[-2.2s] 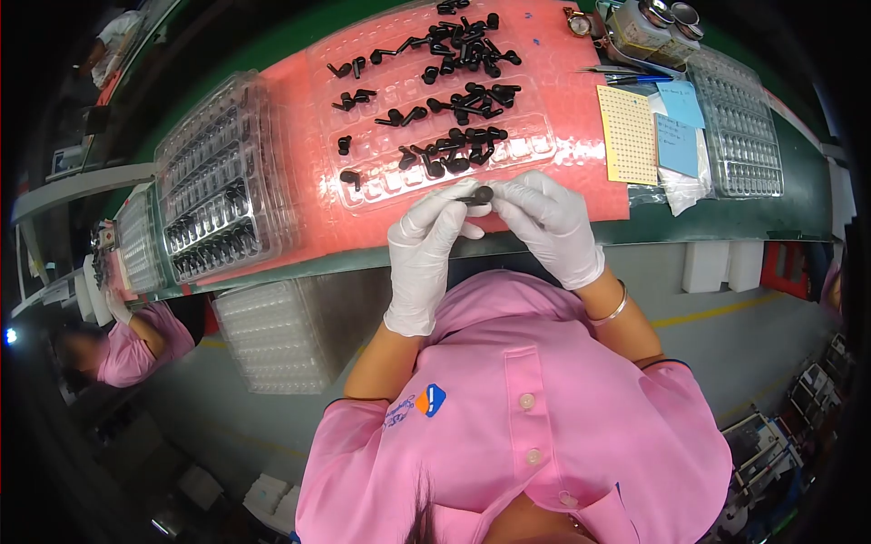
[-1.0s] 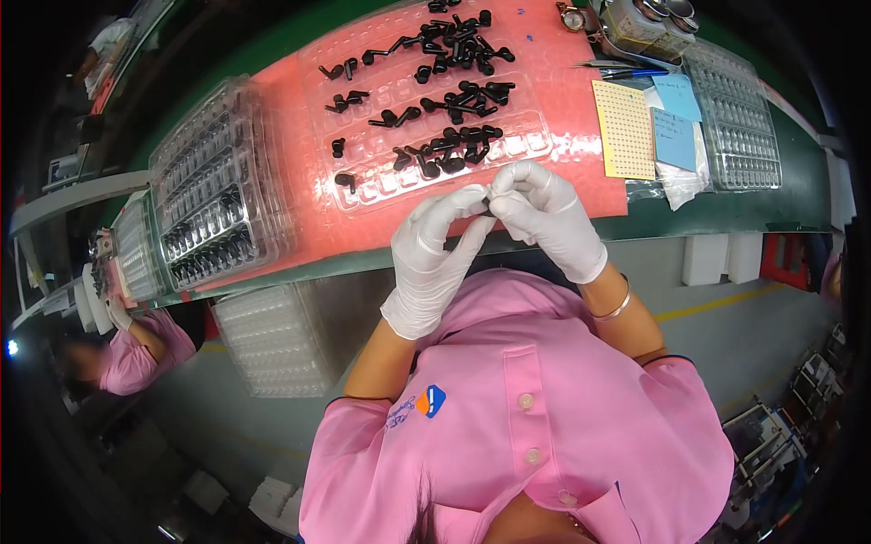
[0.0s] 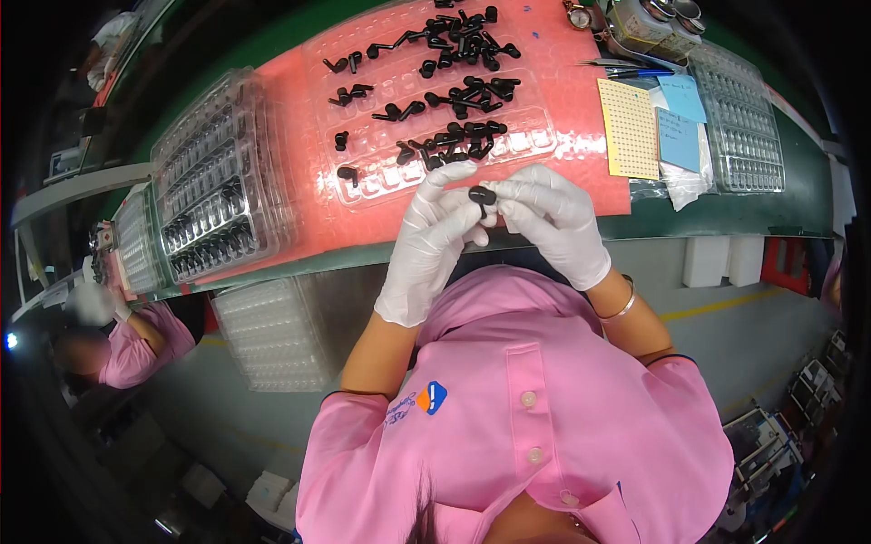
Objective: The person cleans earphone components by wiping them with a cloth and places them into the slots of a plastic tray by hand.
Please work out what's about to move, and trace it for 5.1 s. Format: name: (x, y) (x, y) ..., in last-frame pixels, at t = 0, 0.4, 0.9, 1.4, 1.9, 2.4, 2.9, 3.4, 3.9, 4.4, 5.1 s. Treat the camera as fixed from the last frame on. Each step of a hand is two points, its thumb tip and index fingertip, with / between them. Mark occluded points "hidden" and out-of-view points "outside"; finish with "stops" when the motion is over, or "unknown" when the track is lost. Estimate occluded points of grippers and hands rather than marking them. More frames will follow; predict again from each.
black earbud: (482, 197) (479, 194) (461, 202) (183, 212) hidden hidden hidden hidden hidden hidden hidden
black earbud: (336, 65) (336, 65) (336, 65) (336, 65) (336, 65) (331, 62) (362, 87) (443, 169) (468, 178) (468, 188) (469, 193)
small white wiping cloth: (491, 189) (499, 177) (472, 193) (498, 181) (493, 179) (495, 180) (639, 34) (657, 0) (486, 158) (490, 166) (469, 186)
left hand: (477, 210)/(471, 168) (457, 198)/(475, 177) (438, 200)/(461, 182) (189, 217)/(175, 208) (199, 191)/(187, 185) (329, 68)/(318, 53) (376, 109)/(368, 91) (440, 185)/(431, 151) (466, 196)/(445, 160) (464, 200)/(442, 167) (467, 201)/(448, 169)
right hand: (502, 206)/(490, 195) (513, 196)/(502, 172) (496, 201)/(483, 185) (513, 187)/(504, 172) (506, 187)/(501, 173) (507, 188)/(502, 174) (647, 51)/(645, 31) (667, 12)/(665, 2) (499, 179)/(485, 159) (504, 179)/(491, 160) (490, 207)/(479, 185)

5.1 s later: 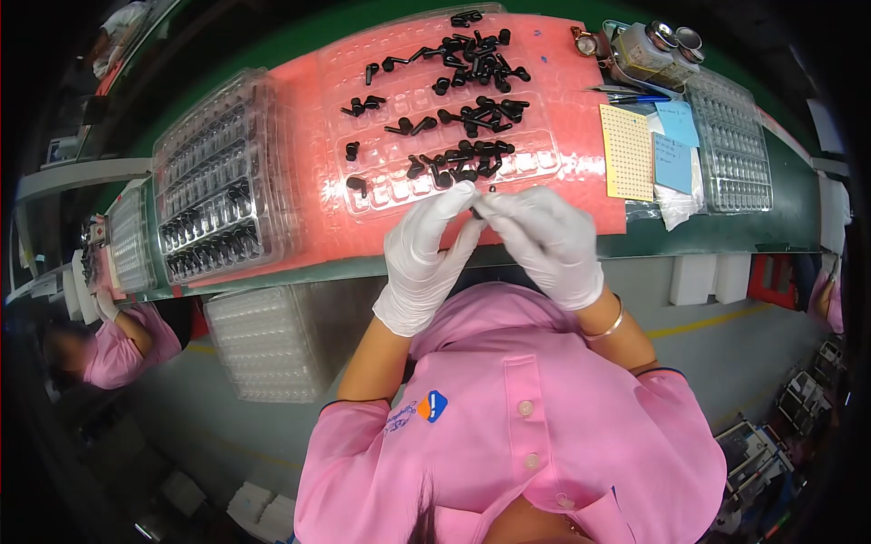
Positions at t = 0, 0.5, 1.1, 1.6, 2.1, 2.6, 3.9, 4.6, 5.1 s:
small white wiping cloth: (482, 203) (501, 193) (496, 192) (508, 193) (516, 188) (501, 190) (504, 201) (522, 202) (504, 211)
left hand: (476, 217)/(465, 184) (489, 224)/(475, 185) (490, 224)/(484, 186) (494, 231)/(481, 176) (478, 211)/(478, 182) (469, 211)/(477, 193) (486, 227)/(477, 201) (487, 224)/(480, 194) (481, 229)/(465, 191)
right hand: (500, 223)/(492, 202) (514, 208)/(500, 190) (507, 216)/(498, 192) (519, 202)/(512, 186) (517, 207)/(509, 189) (509, 209)/(501, 183) (517, 207)/(512, 188) (520, 200)/(516, 187) (508, 212)/(504, 200)

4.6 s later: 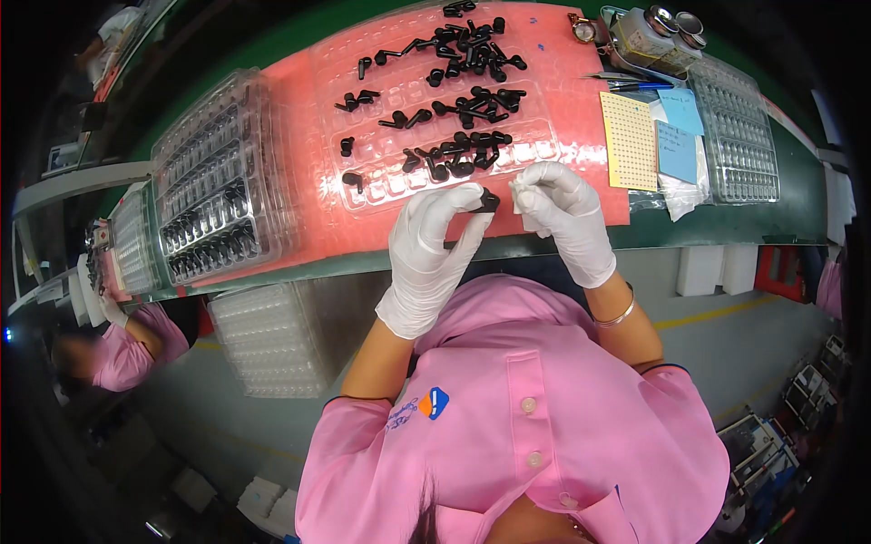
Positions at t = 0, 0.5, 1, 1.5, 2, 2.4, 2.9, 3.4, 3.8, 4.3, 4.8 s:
black earbud: (486, 203) (482, 204) (491, 218) (465, 193) (453, 191) (464, 206) (190, 218) hidden hidden hidden hidden
black earbud: (347, 102) (347, 102) (347, 102) (347, 102) (347, 102) (347, 102) (347, 102) (347, 102) (350, 102) (454, 184) (480, 201)
small white wiping cloth: (520, 194) (502, 203) (490, 200) (492, 213) (481, 183) (480, 189) (501, 195) (498, 194) (498, 197) (510, 184) (511, 180)
left hand: (484, 217)/(474, 187) (478, 222)/(460, 185) (481, 224)/(471, 188) (451, 196)/(462, 171) (432, 194)/(459, 182) (442, 217)/(438, 185) (188, 223)/(182, 217) (296, 141)/(283, 124) (349, 113)/(343, 87) (448, 197)/(433, 172) (477, 216)/(455, 190)
right hand: (517, 192)/(514, 179) (505, 205)/(501, 192) (500, 202)/(490, 203) (510, 218)/(497, 208) (499, 197)/(488, 181) (494, 201)/(476, 185) (512, 200)/(500, 184) (508, 198)/(499, 184) (510, 198)/(502, 184) (519, 191)/(511, 175) (519, 194)/(508, 173)

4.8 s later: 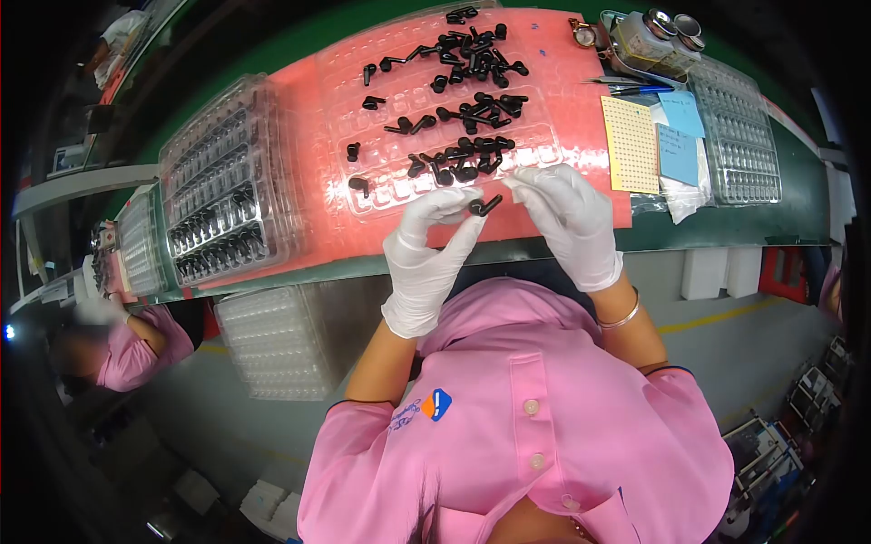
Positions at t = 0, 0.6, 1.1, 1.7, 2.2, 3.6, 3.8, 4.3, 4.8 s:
black earbud: (483, 205) (485, 200) (488, 208) (495, 218) (479, 202) (491, 208) (491, 218) (495, 225) (498, 223)
small white wiping cloth: (513, 184) (471, 217) (518, 181) (503, 193) (491, 208) (492, 222) (492, 201) (505, 216) (489, 220)
left hand: (480, 220)/(458, 194) (479, 222)/(464, 199) (487, 228)/(483, 197) (490, 238)/(485, 195) (473, 217)/(473, 181) (469, 223)/(467, 203) (481, 235)/(470, 217) (488, 238)/(475, 226) (493, 240)/(469, 203)
right hand: (521, 198)/(510, 177) (496, 233)/(476, 212) (531, 203)/(518, 179) (518, 211)/(501, 196) (504, 220)/(494, 201) (502, 228)/(490, 206) (508, 218)/(499, 194) (505, 226)/(494, 212) (501, 218)/(493, 210)

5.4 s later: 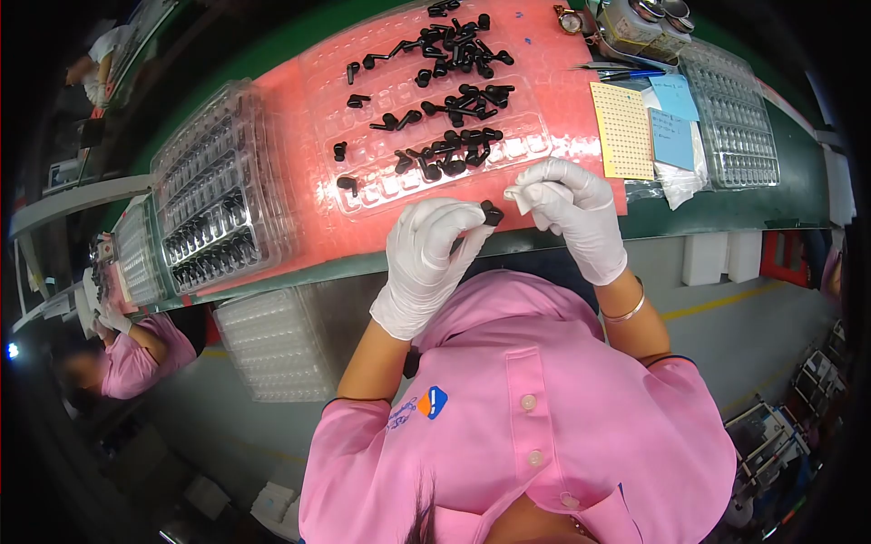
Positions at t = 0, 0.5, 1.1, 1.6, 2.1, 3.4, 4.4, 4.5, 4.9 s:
black earbud: (490, 214) (479, 211) (488, 216) (467, 194) (464, 202) (194, 223) hidden hidden hidden
black earbud: (339, 151) (339, 151) (339, 151) (339, 151) (339, 151) (339, 151) (337, 150) (348, 153) (474, 202)
small white wiping cloth: (517, 197) (501, 201) (492, 203) (518, 192) (487, 188) (482, 191) (484, 189) (486, 189) (495, 194)
left hand: (482, 224)/(475, 213) (472, 226)/(454, 208) (482, 229)/(453, 196) (455, 200)/(464, 176) (443, 205)/(462, 186) (198, 229)/(188, 222) (337, 161)/(334, 143) (355, 172)/(347, 149) (473, 220)/(458, 188)
right hand: (519, 205)/(516, 189) (506, 209)/(504, 194) (508, 209)/(498, 198) (521, 207)/(511, 189) (509, 201)/(488, 185) (496, 197)/(489, 184) (501, 197)/(491, 182) (499, 198)/(490, 184) (509, 201)/(500, 181)

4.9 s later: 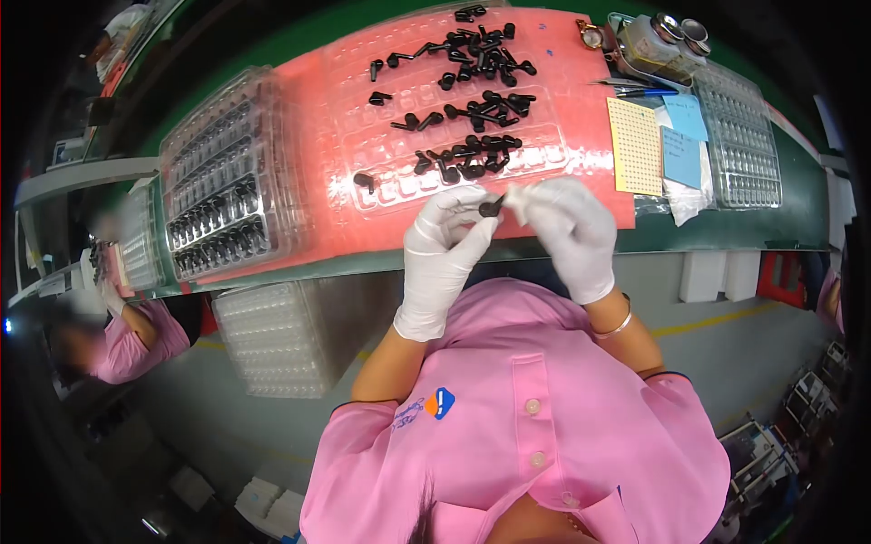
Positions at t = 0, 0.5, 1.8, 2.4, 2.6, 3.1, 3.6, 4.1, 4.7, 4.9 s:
black earbud: (491, 207) (490, 217) (502, 237) (490, 215) (494, 213) (488, 212) (488, 214) (495, 218) stops
small white wiping cloth: (514, 200) (501, 203) (502, 216) (505, 224) (525, 208) (506, 205) (507, 198) (512, 195) (506, 201) (504, 199)
left hand: (490, 224)/(478, 191) (487, 229)/(476, 199) (500, 248)/(496, 199) (494, 238)/(471, 180) (497, 242)/(473, 180) (483, 227)/(481, 188) (473, 216)/(470, 199) (480, 223)/(476, 204) (493, 235)/(484, 204) (496, 236)/(485, 192)
right hand: (527, 208)/(520, 187) (524, 212)/(510, 197) (517, 228)/(507, 212) (519, 231)/(509, 218) (529, 222)/(527, 204) (517, 221)/(506, 205) (521, 218)/(512, 196) stops

